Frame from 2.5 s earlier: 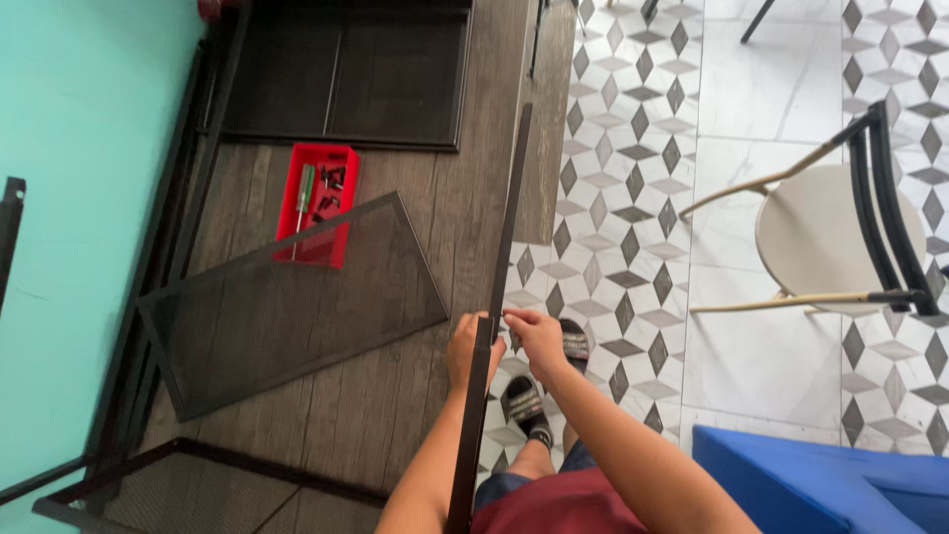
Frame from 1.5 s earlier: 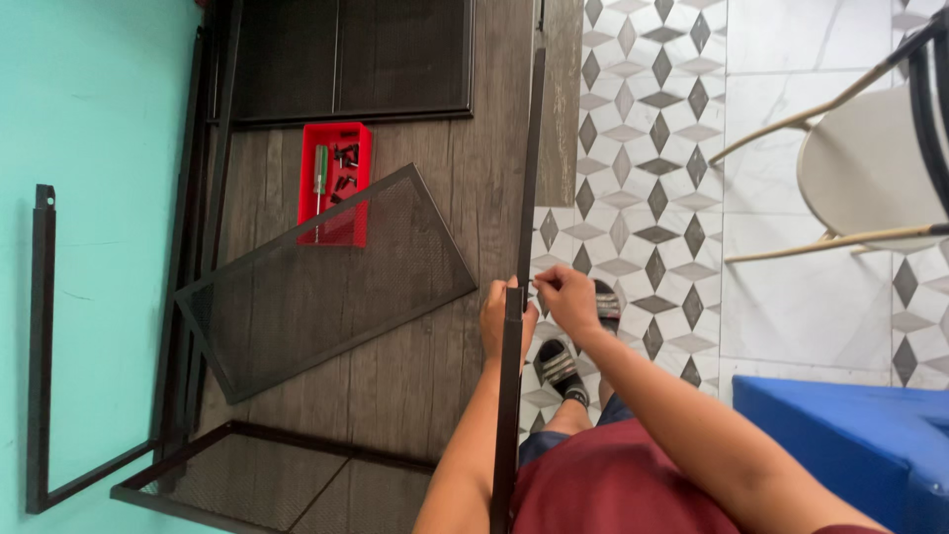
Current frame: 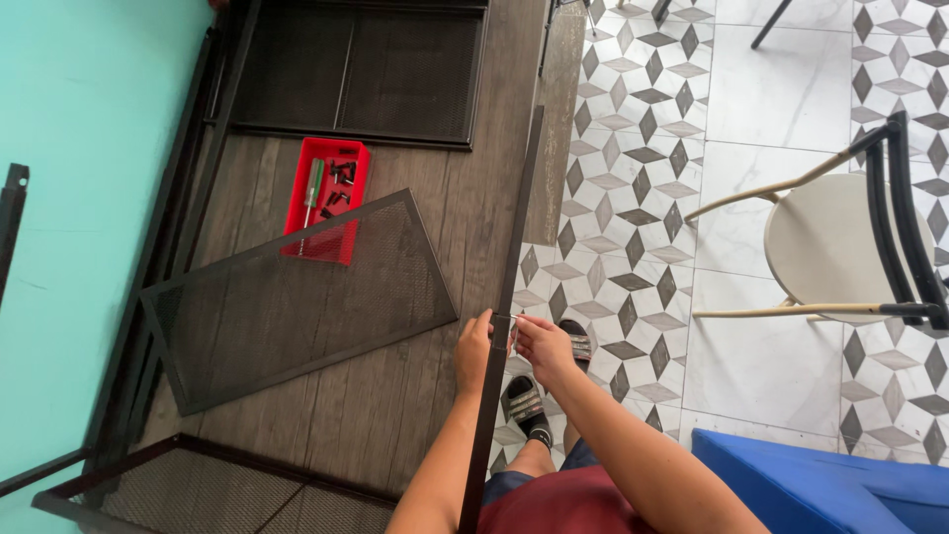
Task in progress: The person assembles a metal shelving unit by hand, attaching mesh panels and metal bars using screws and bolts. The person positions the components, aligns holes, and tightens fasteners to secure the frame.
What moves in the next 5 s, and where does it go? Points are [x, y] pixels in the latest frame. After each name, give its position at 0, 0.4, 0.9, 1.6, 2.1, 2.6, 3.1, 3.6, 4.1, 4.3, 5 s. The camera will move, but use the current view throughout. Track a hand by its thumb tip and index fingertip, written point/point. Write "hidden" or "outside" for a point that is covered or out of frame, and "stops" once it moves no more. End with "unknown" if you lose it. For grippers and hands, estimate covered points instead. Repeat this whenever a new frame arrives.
black framed mesh panel: [300, 301] [300, 301] [298, 294] [324, 292] [341, 272] [349, 265] [342, 260] [333, 267] [322, 269] [320, 271] [314, 277]
left hand: [508, 338]/[491, 309] [452, 292]/[446, 288] [383, 247]/[365, 178] [421, 291]/[405, 265] [423, 284]/[409, 264] [432, 286]/[420, 267] [433, 286]/[421, 271] [440, 295]/[420, 276] [445, 296]/[425, 283] [445, 296]/[426, 282] [438, 301]/[422, 293]
right hand: [521, 320]/[519, 317] [519, 315]/[520, 318] [518, 312]/[518, 315] [520, 309]/[520, 313] [520, 312]/[519, 316] [521, 313]/[520, 317] [518, 312]/[518, 317] [519, 317]/[525, 319] [525, 317]/[528, 317] [522, 318]/[516, 313] [524, 303]/[532, 286]

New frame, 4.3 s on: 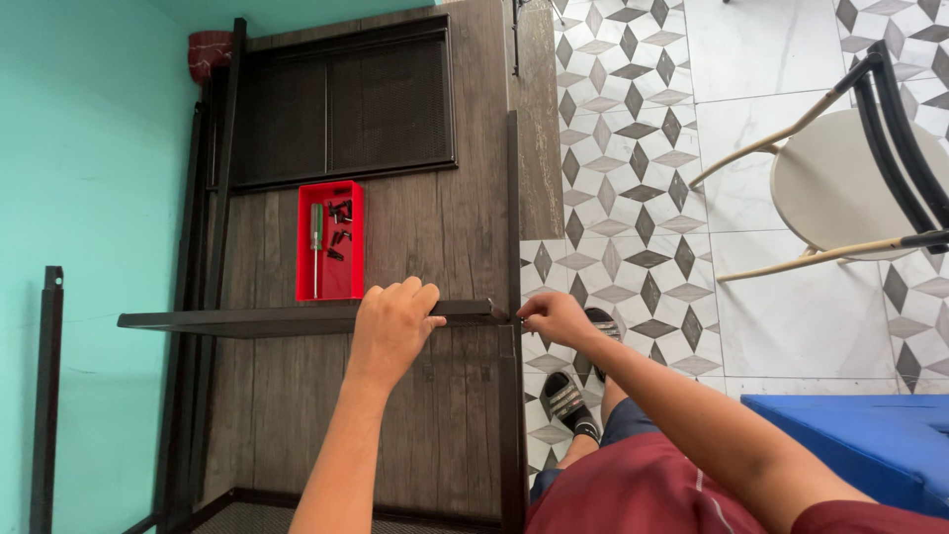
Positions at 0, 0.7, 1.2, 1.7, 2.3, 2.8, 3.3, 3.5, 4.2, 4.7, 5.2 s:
black framed mesh panel: [314, 320] [309, 329] [303, 341] [309, 343] stops
left hand: [446, 319]/[423, 310] [439, 325]/[421, 322] [442, 339]/[423, 337] [444, 338]/[425, 336] [443, 334]/[425, 341] [444, 340]/[425, 341] [436, 339]/[425, 344] [445, 336]/[423, 334] stops
right hand: [530, 321]/[524, 316] [530, 305]/[535, 287] [521, 315]/[526, 297] [531, 331]/[528, 310] [531, 327]/[527, 312] [529, 329]/[519, 295] [524, 312]/[532, 315] [525, 309]/[527, 320] [525, 305]/[531, 295] [526, 303]/[530, 315] [526, 302]/[526, 312]

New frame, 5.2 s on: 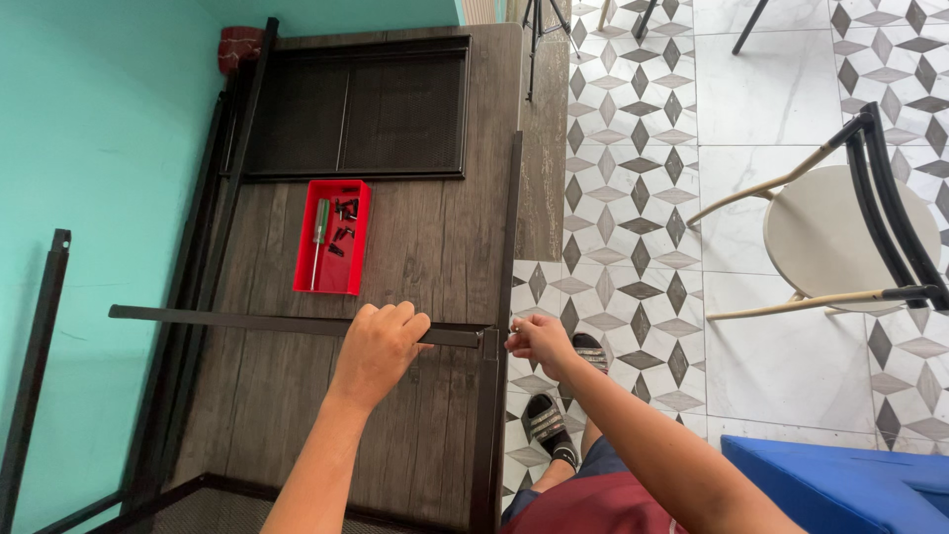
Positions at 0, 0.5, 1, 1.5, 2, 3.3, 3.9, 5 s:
black framed mesh panel: [300, 325] [303, 324] [304, 321] [304, 322] [319, 326] [311, 313] stops
right hand: [517, 320]/[517, 329] [520, 315]/[528, 297] [519, 324]/[525, 326] [519, 329]/[524, 337] [523, 331]/[533, 343] [527, 319]/[523, 311] [521, 342]/[529, 336] [532, 359]/[511, 356]

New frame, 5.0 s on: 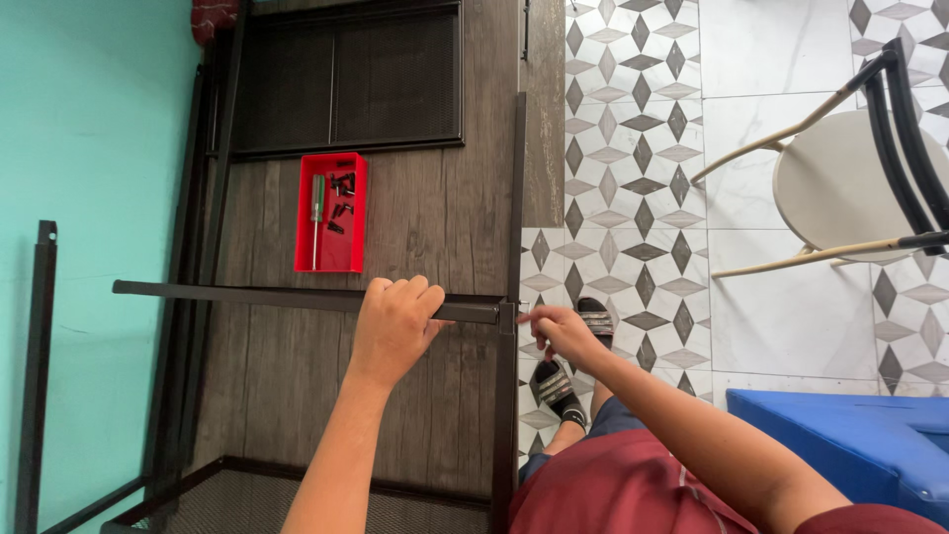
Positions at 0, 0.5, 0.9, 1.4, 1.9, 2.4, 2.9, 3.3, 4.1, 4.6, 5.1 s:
black framed mesh panel: [310, 298] [309, 299] [307, 298] [308, 298] [308, 300] [305, 299] [305, 295] [302, 300] [298, 314] stops
silver hex key: [525, 311] [533, 295] [526, 307] [526, 304] [529, 287] [521, 300] [519, 295] [520, 300] hidden hidden hidden
left hand: [455, 313]/[428, 311] [451, 314]/[427, 313] [449, 312]/[427, 310] [449, 312]/[428, 309] [452, 314]/[426, 314] [441, 318]/[424, 316] [447, 321]/[425, 312] [457, 327]/[429, 312] [441, 294]/[416, 306] [441, 281]/[419, 298] [432, 270]/[424, 283]
right hand: [542, 326]/[520, 324] [538, 290]/[525, 283] [527, 314]/[517, 307] [532, 309]/[530, 306] [526, 288]/[527, 280] [523, 287]/[530, 276] [521, 292]/[520, 293] [523, 296]/[520, 290] [494, 227]/[519, 217] [426, 181]/[431, 195] [324, 220]/[324, 219]

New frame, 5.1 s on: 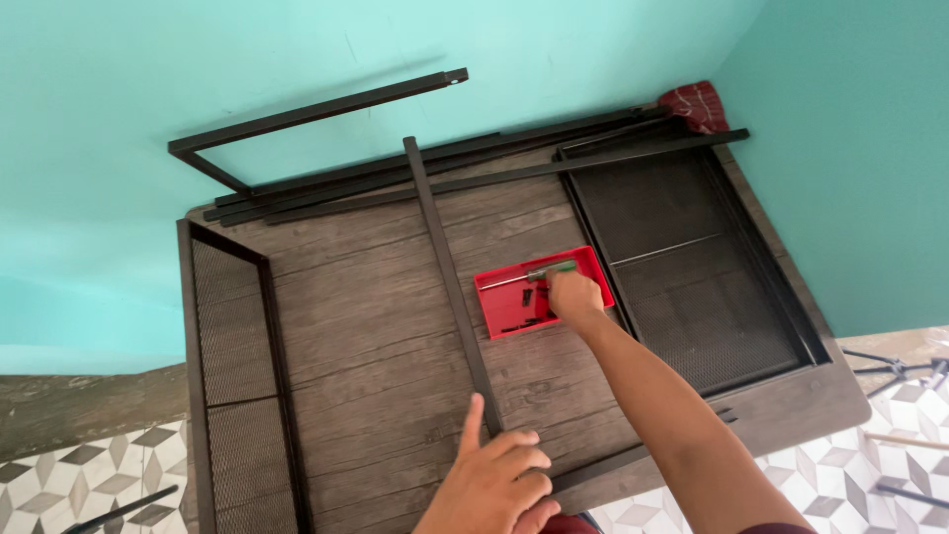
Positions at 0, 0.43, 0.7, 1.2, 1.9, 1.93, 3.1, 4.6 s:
black bolt: hidden [567, 309] [587, 396] [592, 434] outside outside [595, 512] outside
left hand: [557, 509]/[539, 498] [570, 488]/[556, 489] [532, 443]/[535, 454] outside outside outside [592, 521]/[604, 488] outside
right hand: [554, 287]/[554, 284] [573, 320]/[575, 318] [596, 408]/[590, 410] [600, 441]/[604, 456] outside outside outside outside

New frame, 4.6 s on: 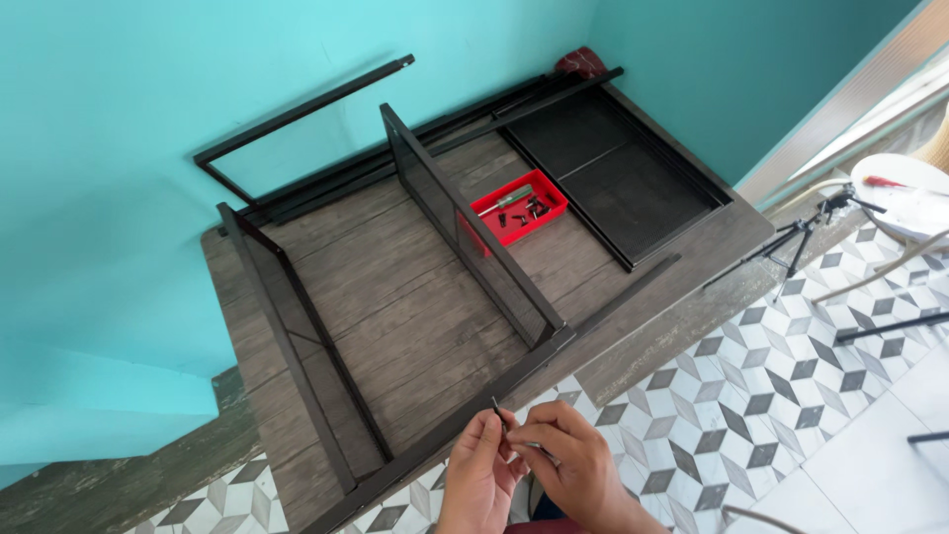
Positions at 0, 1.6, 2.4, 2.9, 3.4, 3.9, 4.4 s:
long black metal bar: [460, 138] [460, 138] [465, 155] [454, 70] [599, 59] [793, 302] [832, 312]
silver hex key: [525, 444] [503, 335] hidden hidden hidden hidden hidden
black bolt: [498, 411] [463, 338] hidden hidden hidden hidden hidden
left hand: [490, 423]/[504, 428] [467, 348]/[470, 328] unknown
right hand: [522, 450]/[518, 438] [500, 197]/[499, 181] [454, 181]/[443, 179] [448, 98]/[449, 90] [579, 121]/[571, 78] [752, 292]/[759, 305] [774, 320]/[794, 333]

